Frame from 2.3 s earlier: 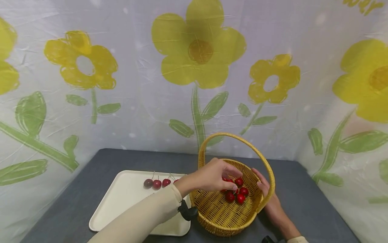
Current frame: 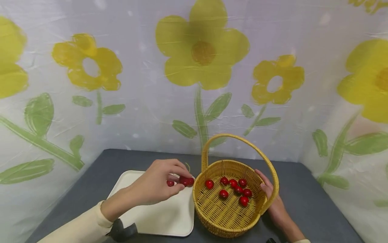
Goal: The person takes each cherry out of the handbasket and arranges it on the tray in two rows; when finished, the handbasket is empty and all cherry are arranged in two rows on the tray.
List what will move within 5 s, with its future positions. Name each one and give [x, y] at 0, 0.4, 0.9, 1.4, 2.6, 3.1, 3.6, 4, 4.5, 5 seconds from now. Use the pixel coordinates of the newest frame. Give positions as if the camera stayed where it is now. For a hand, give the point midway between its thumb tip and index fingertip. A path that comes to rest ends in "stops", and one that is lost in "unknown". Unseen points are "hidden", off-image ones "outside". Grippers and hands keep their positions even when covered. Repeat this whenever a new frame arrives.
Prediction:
red cherry: [187, 182] [143, 184] [135, 184] [139, 181] stops
red cherry: [224, 194] [224, 194] [224, 194] [224, 194] [224, 194] [224, 194] [224, 194] [224, 194] [225, 194] [236, 191]
left hand: [184, 182] [144, 184] [135, 184] [139, 181] [144, 173] [183, 176] [220, 179] [228, 182] [220, 192] [232, 194]

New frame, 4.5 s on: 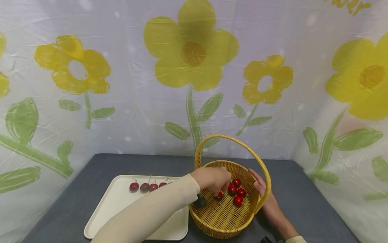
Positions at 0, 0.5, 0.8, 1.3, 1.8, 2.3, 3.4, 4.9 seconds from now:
red cherry: [219, 194] [230, 192] [234, 190] [185, 184] [128, 190] [116, 187] [124, 187] [123, 187]
left hand: [214, 193] [226, 195] [231, 190] [182, 184] [127, 189] [114, 186] [126, 187] [199, 172]

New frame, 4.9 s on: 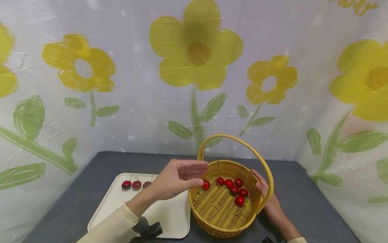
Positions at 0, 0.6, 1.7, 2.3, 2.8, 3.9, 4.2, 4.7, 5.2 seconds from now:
red cherry: [240, 200] [240, 200] hidden [232, 202] [202, 234] [167, 225] [171, 224] [181, 225] [182, 226]
left hand: [201, 171] [239, 177] [235, 198] [231, 205] [200, 225] [167, 223] [171, 223] [181, 225] [182, 224]

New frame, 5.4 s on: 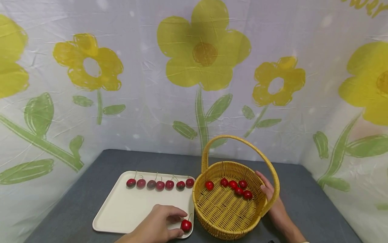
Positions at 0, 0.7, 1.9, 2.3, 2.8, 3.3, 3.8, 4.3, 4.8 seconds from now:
red cherry: [247, 195] [247, 195] [247, 195] [248, 194] [248, 193] [248, 193] [239, 201] [189, 219] [164, 220]
left hand: [182, 223] [198, 197] [248, 191] [246, 195] [245, 198] [246, 195] [236, 201] [189, 216] [164, 218]

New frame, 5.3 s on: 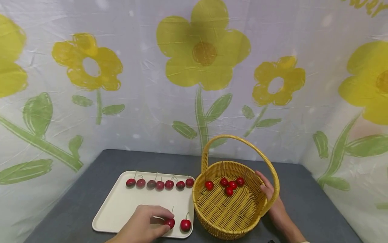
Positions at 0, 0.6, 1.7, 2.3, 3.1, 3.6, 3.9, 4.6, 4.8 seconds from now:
red cherry: [229, 191] [229, 191] [229, 191] [229, 191] [229, 194] [230, 197] [237, 196] [199, 192] [180, 200]
left hand: [170, 221] [175, 223] [198, 196] [230, 184] [224, 190] [227, 196] [234, 196] [199, 192] [180, 198]

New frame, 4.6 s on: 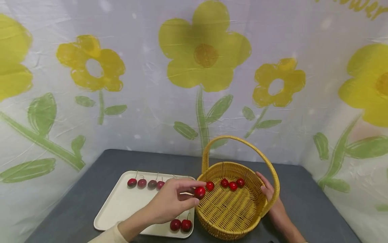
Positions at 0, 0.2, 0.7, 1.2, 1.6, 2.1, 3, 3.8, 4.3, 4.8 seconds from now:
red cherry: [199, 192] [181, 200] [156, 214] [162, 222] [165, 224] [165, 224] [165, 224] hidden hidden hidden
red cherry: [233, 186] [233, 186] [233, 186] [233, 186] [233, 186] [233, 186] [233, 186] [233, 186] [234, 191] [235, 199]
left hand: [199, 192] [180, 197] [157, 212] [162, 220] [165, 222] [161, 212] [216, 180] [234, 181] [232, 190] [230, 193]

